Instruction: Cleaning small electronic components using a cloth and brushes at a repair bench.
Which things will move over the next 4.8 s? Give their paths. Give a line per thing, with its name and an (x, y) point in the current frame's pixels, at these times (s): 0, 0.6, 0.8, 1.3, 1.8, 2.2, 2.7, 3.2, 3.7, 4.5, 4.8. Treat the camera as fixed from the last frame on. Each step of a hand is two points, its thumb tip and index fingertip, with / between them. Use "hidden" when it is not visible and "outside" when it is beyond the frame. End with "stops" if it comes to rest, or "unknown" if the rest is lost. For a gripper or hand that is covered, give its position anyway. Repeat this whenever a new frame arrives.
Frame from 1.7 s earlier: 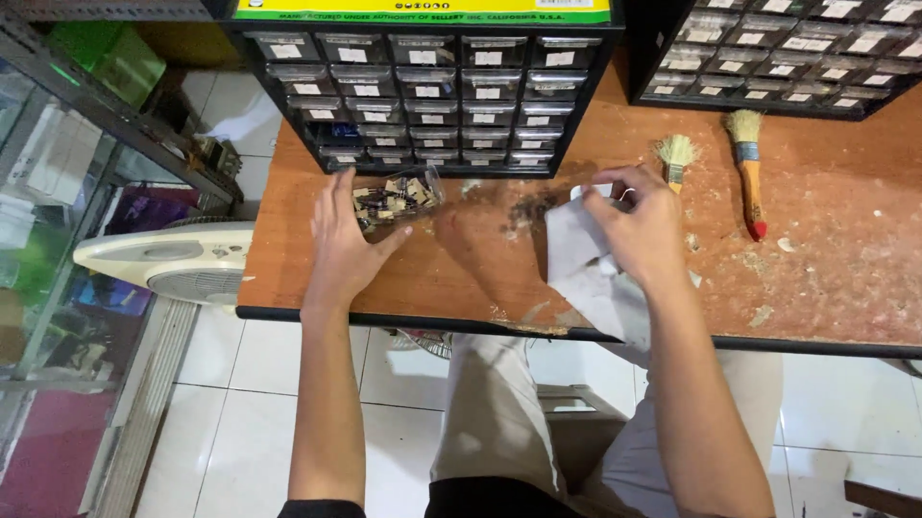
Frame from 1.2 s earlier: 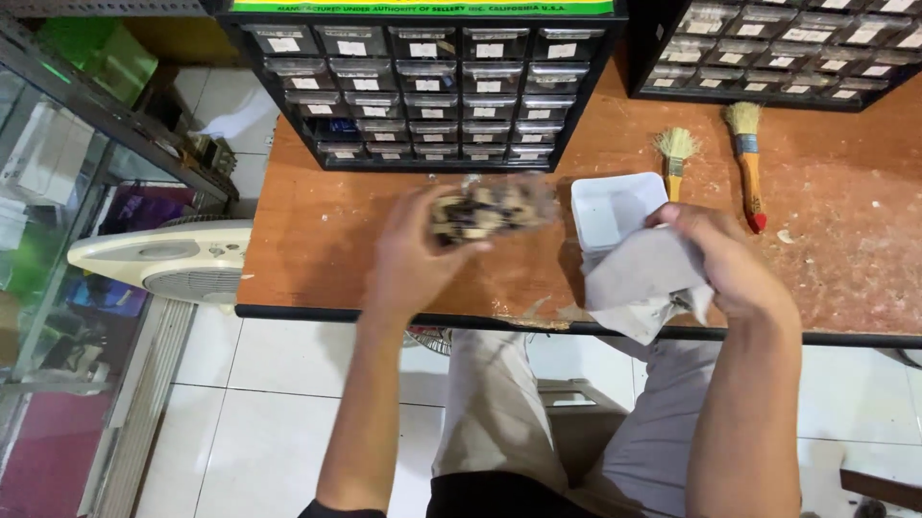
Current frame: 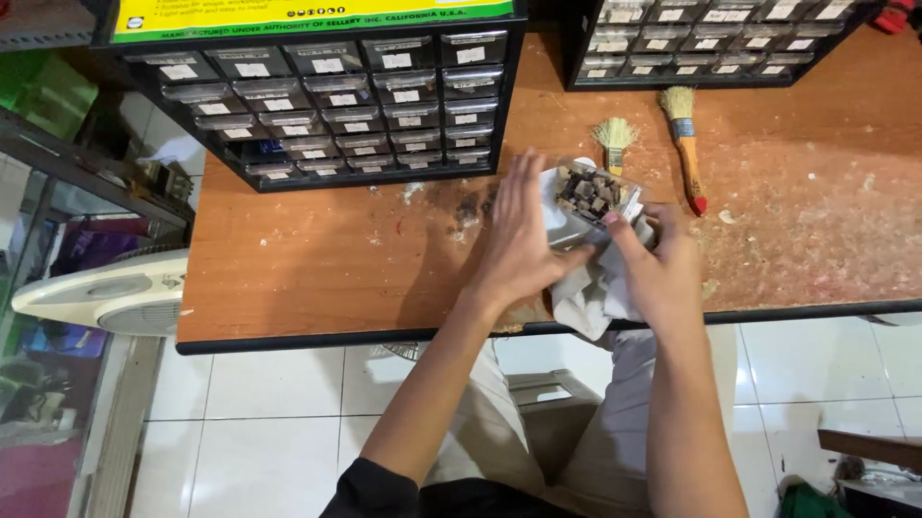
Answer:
clear plastic drawer: (595, 197) (627, 176) (622, 176) (621, 180) (624, 179) (662, 167) (607, 182) (588, 178) (591, 180) (643, 170) (635, 144)
white square plastic tub: (565, 210) (502, 208) (447, 210) (475, 205) (514, 201) (564, 186) (580, 178) (605, 172) (608, 173) (581, 185) (540, 209)
light grey cloth: (598, 288) (615, 266) (612, 266) (611, 266) (612, 267) (625, 267) (592, 273) (582, 275) (585, 279) (614, 274) (617, 260)
pile of small electronic components: (589, 193) (625, 178) (620, 178) (617, 180) (621, 179) (655, 166) (596, 180) (578, 176) (584, 172) (567, 187) (531, 211)
left hand: (599, 252)/(544, 152) (491, 273)/(454, 185) (464, 272)/(394, 194) (500, 235)/(454, 160) (541, 228)/(500, 158) (550, 239)/(511, 155) (561, 178)/(534, 142) (549, 186)/(549, 149) (560, 190)/(555, 154) (586, 239)/(537, 157) (537, 259)/(505, 170)
right hand: (602, 217)/(624, 217) (672, 185)/(658, 207) (661, 185)/(654, 201) (658, 198)/(661, 201) (661, 193)/(660, 198) (702, 189)/(695, 204) (586, 209)/(624, 200) (572, 217)/(611, 206) (577, 223)/(612, 201) (616, 220)/(664, 200) (655, 176)/(652, 187)

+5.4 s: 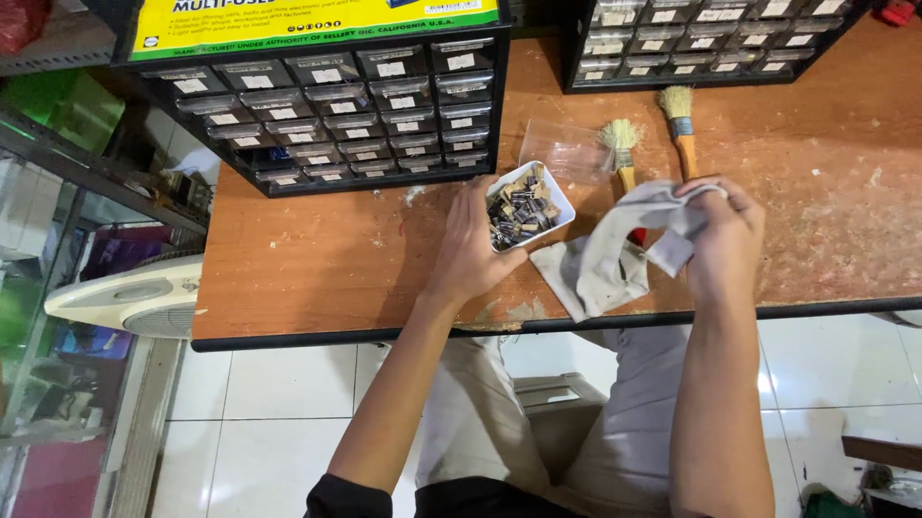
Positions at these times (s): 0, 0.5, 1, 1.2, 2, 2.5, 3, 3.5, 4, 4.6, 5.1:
clear plastic drawer: (563, 150) (563, 150) (563, 150) (563, 150) (563, 150) (563, 146) (581, 141) (575, 137) (584, 123) (581, 134) (576, 133)
white square plastic tub: (526, 206) (535, 188) (545, 203) (552, 195) (550, 191) (569, 168) stops
light grey cloth: (622, 246) (608, 272) (615, 262) (615, 264) (611, 255) (640, 241) stops
large wooden brush with red tip: (684, 145) (684, 145) (684, 145) (684, 145) (684, 145) (688, 142) (697, 136) (746, 142) (657, 178) (656, 175) (683, 154)
pile of small electronic components: (521, 210) (530, 191) (539, 208) (546, 201) (543, 198) (582, 181) stops
left hand: (525, 248)/(495, 180) (520, 231)/(503, 168) (525, 255)/(510, 174) (528, 253)/(512, 171) (499, 232)/(512, 180) (603, 197)/(583, 170) (603, 175)/(594, 153) (591, 187)/(564, 145) (583, 192)/(575, 172) (579, 192)/(564, 154) (565, 192)/(565, 154)
right hand: (693, 198)/(679, 197) (561, 205)/(587, 204) (587, 201)/(586, 164) (586, 221)/(579, 172) (618, 178)/(618, 148) (624, 179)/(641, 172) (706, 169)/(716, 149) (774, 155)/(781, 149) (663, 185)/(659, 174) (663, 191)/(658, 179) (690, 173)/(678, 158)

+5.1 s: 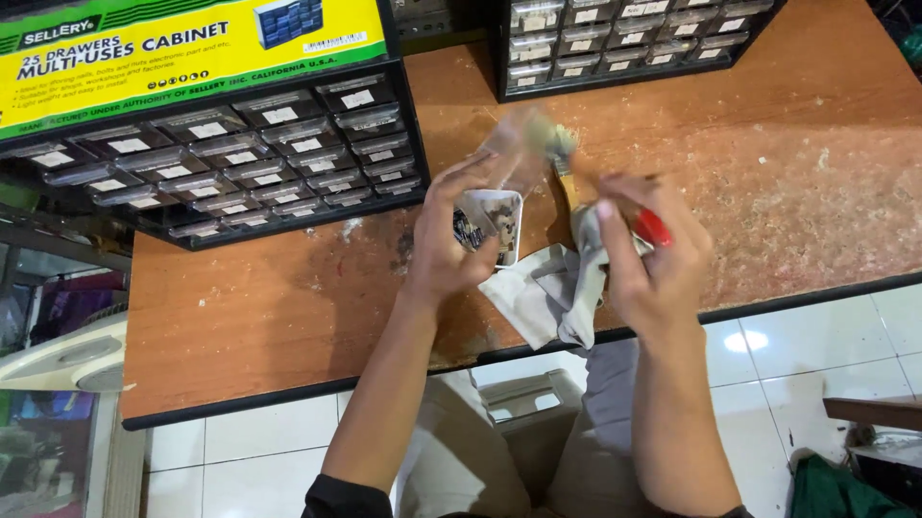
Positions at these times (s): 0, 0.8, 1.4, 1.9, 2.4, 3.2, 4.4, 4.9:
clear plastic drawer: (498, 158) (502, 145) (503, 139) (504, 139) (490, 131) (502, 133) (481, 133) (477, 174)
white square plastic tub: (480, 229) (480, 229) (480, 229) (480, 229) (480, 229) (480, 229) (461, 245) (458, 249)
light grey cloth: (556, 289) (556, 289) (556, 289) (556, 289) (556, 289) (556, 289) (556, 289) (536, 282)
large wooden brush with red tip: (601, 183) (627, 186) (595, 227) (563, 257) (666, 178) (640, 156) (626, 152) (626, 152)
pile of small electronic components: (481, 229) (481, 229) (481, 229) (481, 229) (481, 229) (481, 229) (466, 253) (456, 253)
left hand: (497, 220)/(486, 185) (477, 181)/(476, 184) (430, 161)/(458, 153) (445, 170)/(466, 153) (430, 162)/(444, 161) (513, 178)/(507, 157) (490, 225)/(494, 214) (463, 189)/(472, 174)
right hand: (614, 199)/(600, 183) (645, 229)/(638, 215) (621, 239)/(608, 221) (593, 291)/(584, 269) (682, 207)/(675, 204) (641, 190)/(646, 167) (529, 182)/(526, 171) (555, 259)/(575, 257)

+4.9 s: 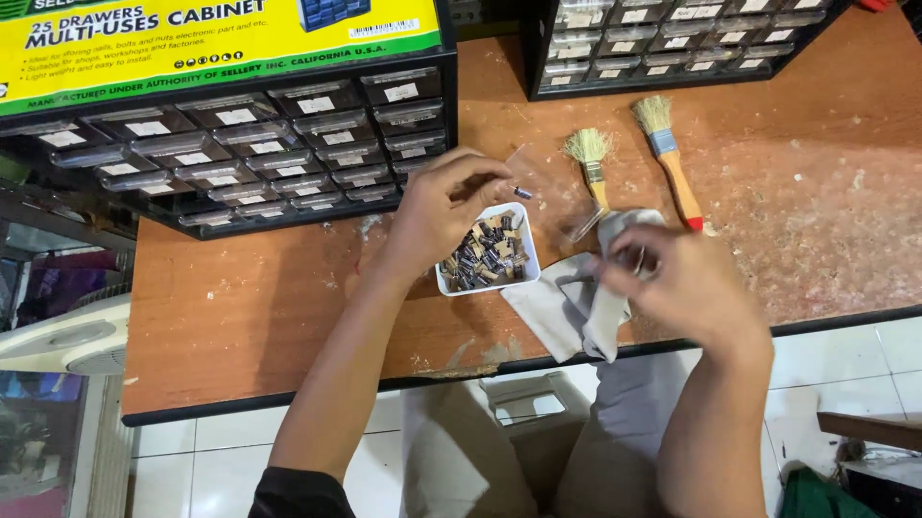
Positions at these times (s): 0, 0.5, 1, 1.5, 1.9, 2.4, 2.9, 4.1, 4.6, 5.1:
light grey cloth: (579, 295) (592, 241) (565, 232) (573, 240) (560, 234) (562, 243) (561, 243) (559, 239) (554, 244) (552, 253)
small black capacitor: (521, 193) (548, 192) (547, 203) (548, 207) (534, 202) (539, 221) (537, 208) (547, 195) (552, 207) (551, 213)
left hand: (501, 191)/(512, 176) (524, 196)/(535, 175) (528, 206)/(531, 172) (527, 201)/(541, 183) (521, 196)/(532, 180) (530, 206)/(536, 194) (522, 197)/(532, 187) (531, 196)/(534, 180) (536, 212)/(537, 193) (543, 217)/(547, 204)
right hand: (591, 269)/(609, 267) (639, 193)/(642, 184) (572, 225)/(585, 171) (583, 201)/(586, 169) (552, 215)/(560, 195) (558, 222)/(548, 217) (554, 214)/(544, 214) (595, 204)/(588, 185) (581, 216)/(591, 182) (554, 227)/(559, 214)

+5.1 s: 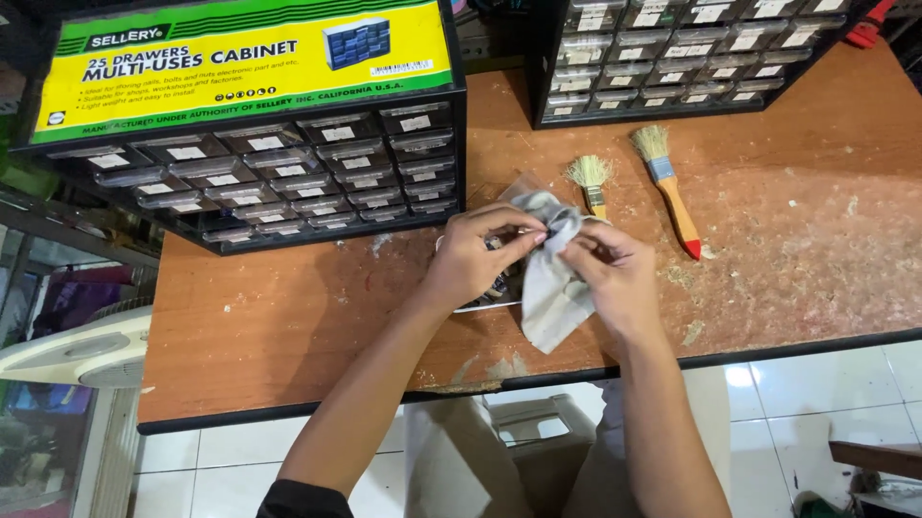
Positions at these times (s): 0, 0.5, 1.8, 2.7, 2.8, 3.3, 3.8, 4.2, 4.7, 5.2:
small black capacitor: (550, 235) (557, 254) (550, 235) (553, 241) (545, 238) (549, 233) (543, 229) (548, 233) (552, 243) (554, 242)
left hand: (542, 237)/(546, 225) (541, 248)/(548, 234) (539, 239)/(545, 223) (539, 235)/(534, 211) (539, 233)/(533, 214) (541, 235)/(536, 222) (529, 234)/(524, 199) (540, 236)/(535, 212) (539, 239)/(533, 213) (537, 242)/(528, 215)

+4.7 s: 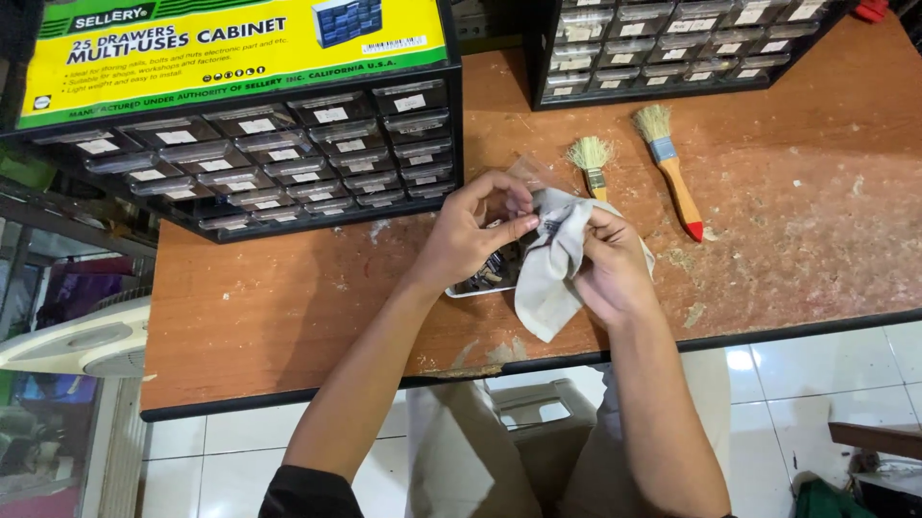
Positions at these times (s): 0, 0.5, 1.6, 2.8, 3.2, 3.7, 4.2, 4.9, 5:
light grey cloth: (553, 262) (558, 263) (547, 269) (556, 255) (561, 259) (549, 267) (551, 256) (661, 217) (669, 221)
small black capacitor: (552, 226) (553, 224) hidden (556, 205) (556, 204) (553, 213) (550, 221) (529, 180) (535, 186)
left hand: (538, 221)/(531, 195) (536, 224)/(527, 197) (540, 212)/(545, 201) (537, 206)/(540, 190) (529, 204)/(522, 173) (554, 227)/(549, 185) (546, 227)/(543, 218) (510, 195)/(531, 167) (500, 209)/(532, 180)
right hand: (570, 222)/(559, 210) (569, 225)/(564, 213) (536, 225)/(542, 209) (588, 208)/(579, 208) (559, 213)/(564, 213) (544, 216)/(548, 209) (570, 234)/(562, 214) (730, 209)/(719, 186) (737, 212)/(737, 193)

